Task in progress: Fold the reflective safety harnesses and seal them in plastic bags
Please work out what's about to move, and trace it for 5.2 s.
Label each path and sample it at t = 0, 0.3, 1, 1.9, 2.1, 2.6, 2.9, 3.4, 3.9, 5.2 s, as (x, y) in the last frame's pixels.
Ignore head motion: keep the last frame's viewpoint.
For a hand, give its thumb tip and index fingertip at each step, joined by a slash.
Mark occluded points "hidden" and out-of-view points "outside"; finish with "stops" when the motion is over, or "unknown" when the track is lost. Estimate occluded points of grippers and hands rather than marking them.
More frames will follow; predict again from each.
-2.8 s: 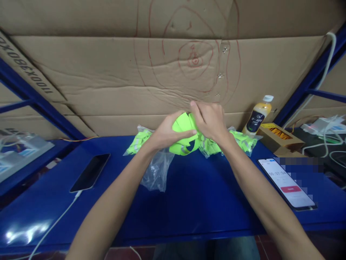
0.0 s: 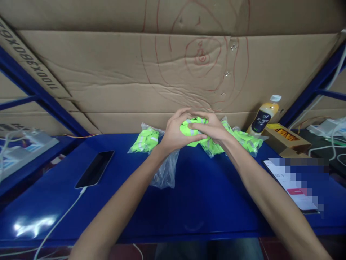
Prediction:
neon yellow reflective harness: (194, 131) (193, 133) (199, 127) (204, 124) (199, 129) (190, 132) (185, 141) (181, 138) (182, 143) (180, 152)
clear plastic zip bag: (165, 170) (165, 170) (168, 171) (179, 141) (179, 143) (176, 143) (171, 147) (168, 145) (169, 146) (169, 156)
left hand: (207, 139)/(196, 122) (207, 141)/(197, 125) (183, 134)/(170, 136) (176, 146)/(177, 122) (175, 147)/(177, 120) (186, 151)/(177, 123) (181, 151)/(176, 129) (184, 150)/(164, 121) (179, 146)/(163, 120) (180, 161)/(175, 130)
right hand: (188, 127)/(186, 116) (183, 129)/(184, 124) (196, 121)/(199, 124) (199, 119)/(205, 123) (194, 125)/(203, 127) (187, 130)/(188, 125) (181, 137)/(183, 133) (180, 140)/(174, 123) (184, 139)/(190, 144) (174, 146)/(175, 145)

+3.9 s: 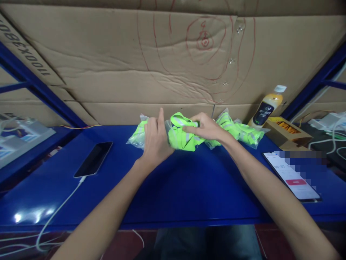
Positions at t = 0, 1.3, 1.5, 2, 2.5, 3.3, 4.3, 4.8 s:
neon yellow reflective harness: (183, 133) (181, 141) (182, 140) (177, 134) (180, 133) (178, 136) (176, 135) (175, 139)
clear plastic zip bag: (169, 132) (171, 142) (173, 142) (170, 136) (172, 135) (170, 137) (171, 136) (171, 140)
left hand: (180, 136)/(163, 109) (181, 151)/(176, 119) (182, 147)/(180, 122) (183, 144)/(168, 112) (186, 152)/(174, 109) (183, 150)/(174, 123) (180, 141)/(173, 124) (178, 142)/(173, 126)
right hand: (185, 129)/(191, 134) (175, 135)/(176, 134) (176, 131)/(179, 134) (171, 140)/(181, 133) (178, 135)/(177, 128) (178, 138)/(176, 133) (176, 137)/(169, 133) (177, 139)/(172, 139)

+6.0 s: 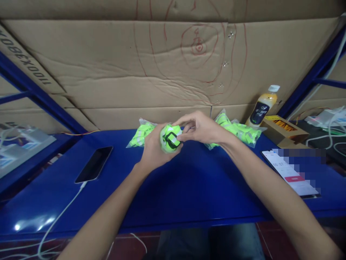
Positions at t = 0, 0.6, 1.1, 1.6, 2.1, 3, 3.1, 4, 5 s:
neon yellow reflective harness: (171, 139) (174, 148) (170, 147) (168, 150) (166, 143) (171, 143) (171, 142) (167, 148) (165, 144)
clear plastic zip bag: (171, 139) (172, 149) (170, 146) (167, 149) (165, 141) (171, 141) (170, 139) (166, 145) (165, 141)
left hand: (182, 145)/(173, 127) (180, 149)/(183, 139) (177, 137)/(176, 128) (166, 130)/(166, 126) (167, 127)/(163, 120) (164, 123)/(167, 121) (165, 124)/(167, 121) (158, 122)/(161, 131) (153, 118)/(158, 125)
right hand: (176, 140)/(173, 130) (173, 147)/(177, 131) (162, 134)/(173, 128) (167, 142)/(164, 132) (166, 137)/(165, 133) (166, 123)/(170, 128) (166, 127)/(166, 125) (170, 131)/(180, 131) (173, 125)/(180, 128)

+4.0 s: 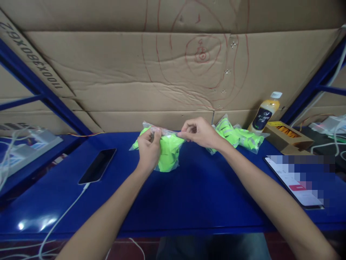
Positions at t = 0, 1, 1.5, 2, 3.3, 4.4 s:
left hand: (161, 127)/(164, 135) (157, 123)/(161, 129) (160, 125)/(162, 132) (166, 128)/(169, 133) (174, 133)/(173, 137) (172, 133)/(172, 136)

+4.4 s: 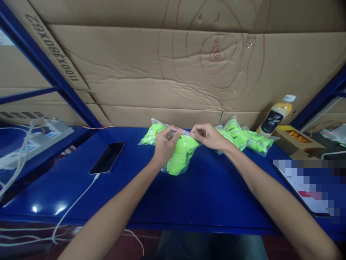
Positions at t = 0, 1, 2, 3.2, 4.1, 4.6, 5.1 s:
neon yellow reflective harness: (180, 154) (177, 144) (183, 139) stops
clear plastic zip bag: (180, 152) (177, 144) (183, 137) stops
neon yellow reflective harness: (259, 143) (267, 143) (254, 142) (236, 136) (213, 145) (215, 158) (222, 168)
clear plastic zip bag: (261, 144) (269, 143) (255, 140) (236, 135) (218, 145) (219, 161) (226, 164)
bagged neon yellow harness: (223, 136) (218, 139) (208, 138) (197, 135) (200, 135) (203, 135) (203, 135)
bagged neon yellow harness: (236, 134) (235, 131) (226, 135) (217, 130) (229, 137) stops
left hand: (182, 130)/(181, 134) (189, 148)/(183, 132) (190, 141)/(188, 131) (217, 151)/(220, 137) unknown
right hand: (185, 138)/(192, 138) (230, 140)/(238, 127) (240, 137)/(246, 132) (230, 140)/(236, 127) (221, 138)/(226, 132) (213, 154)/(219, 156) (219, 154)/(214, 156)

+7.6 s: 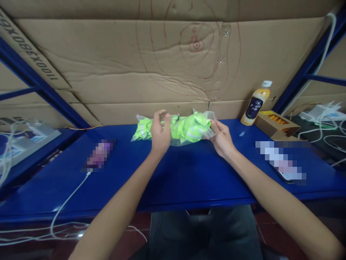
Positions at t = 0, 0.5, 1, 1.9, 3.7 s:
neon yellow reflective harness: (192, 128) (186, 124) (192, 128) (194, 129) (251, 99)
clear plastic zip bag: (196, 128) (188, 124) (195, 129) (196, 129) hidden
left hand: (170, 113)/(168, 113) (177, 116)/(175, 118) (183, 119)/(183, 118) unknown
right hand: (210, 119)/(206, 125) (204, 125)/(207, 121) (200, 137)/(199, 129) (201, 131)/(201, 129) (255, 106)/(261, 101)

